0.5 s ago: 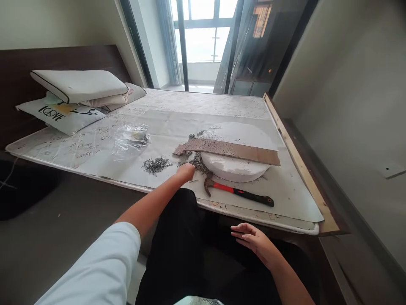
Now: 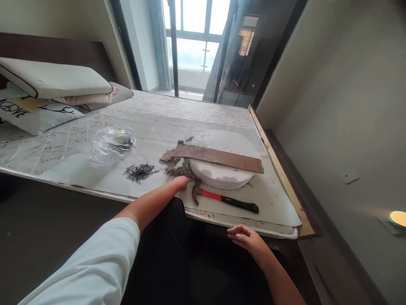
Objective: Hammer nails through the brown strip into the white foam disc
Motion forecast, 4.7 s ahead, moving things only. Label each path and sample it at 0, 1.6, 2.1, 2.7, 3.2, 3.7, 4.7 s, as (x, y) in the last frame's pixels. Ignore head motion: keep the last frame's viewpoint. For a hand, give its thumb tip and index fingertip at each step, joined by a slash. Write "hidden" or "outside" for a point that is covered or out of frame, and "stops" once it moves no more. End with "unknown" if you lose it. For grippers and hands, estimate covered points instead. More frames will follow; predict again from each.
red and black claw hammer: (224, 199) hidden hidden (251, 153) (238, 151) (239, 144) (235, 152)
left hand: (191, 181)/(184, 186) (218, 143)/(218, 147) (220, 146)/(221, 147) stops

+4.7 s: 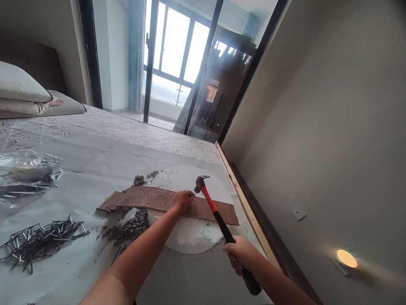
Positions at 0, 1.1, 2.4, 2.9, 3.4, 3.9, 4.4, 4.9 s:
red and black claw hammer: (223, 226) (229, 243) (258, 296) (251, 269) (246, 248) (243, 227) (234, 217) (227, 217)
left hand: (195, 195)/(195, 195) (174, 186)/(177, 187) (182, 205)/(181, 208) (198, 191)/(197, 193) (199, 192)/(199, 193) (199, 194)/(198, 195) stops
right hand: (223, 247)/(231, 245) (228, 278)/(236, 281) outside unknown

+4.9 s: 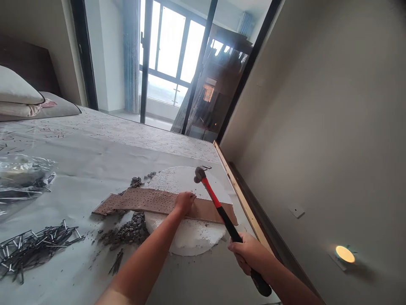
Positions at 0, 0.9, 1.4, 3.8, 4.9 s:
red and black claw hammer: (225, 219) (226, 226) (227, 220) outside outside
left hand: (196, 196)/(195, 200) (195, 199)/(195, 203) (193, 198)/(195, 197) (107, 266)/(108, 267) outside/(141, 291)
right hand: (229, 249)/(233, 248) (229, 253)/(233, 250) (228, 248)/(232, 246) outside outside

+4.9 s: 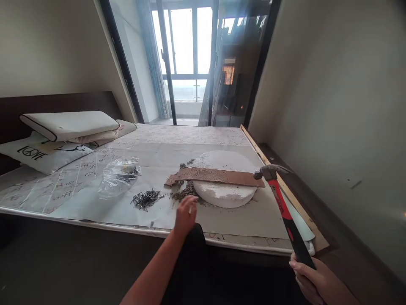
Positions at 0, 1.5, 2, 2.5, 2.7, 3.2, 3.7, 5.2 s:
red and black claw hammer: (287, 220) hidden hidden (261, 187) (254, 174) (248, 172) (246, 175) (251, 210)
left hand: (194, 206)/(198, 200) (227, 162)/(227, 165) (226, 164)/(226, 166) stops

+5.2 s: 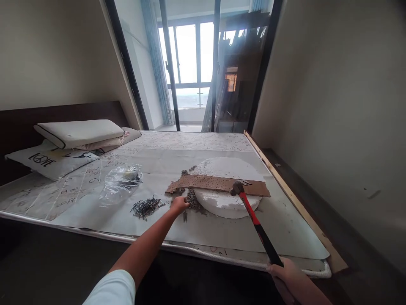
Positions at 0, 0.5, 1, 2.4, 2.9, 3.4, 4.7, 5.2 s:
red and black claw hammer: (257, 225) (256, 223) (265, 221) (269, 204) (266, 197) (262, 189) (258, 182) (255, 185)
left hand: (187, 202)/(187, 204) (184, 215)/(184, 213) unknown
right hand: (263, 264)/(272, 273) (263, 266)/(274, 273) (274, 264)/(281, 269) (278, 233)/(279, 237) unknown

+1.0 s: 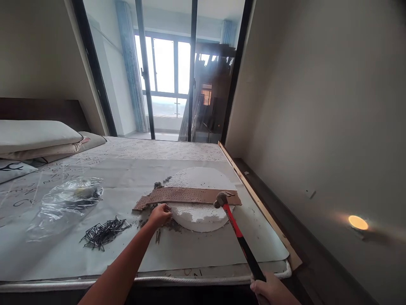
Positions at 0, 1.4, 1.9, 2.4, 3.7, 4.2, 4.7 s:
red and black claw hammer: (240, 237) (243, 217) (240, 210) (236, 203) (232, 196) (230, 199) (228, 207)
right hand: (250, 285)/(257, 289) (253, 248)/(254, 251) unknown

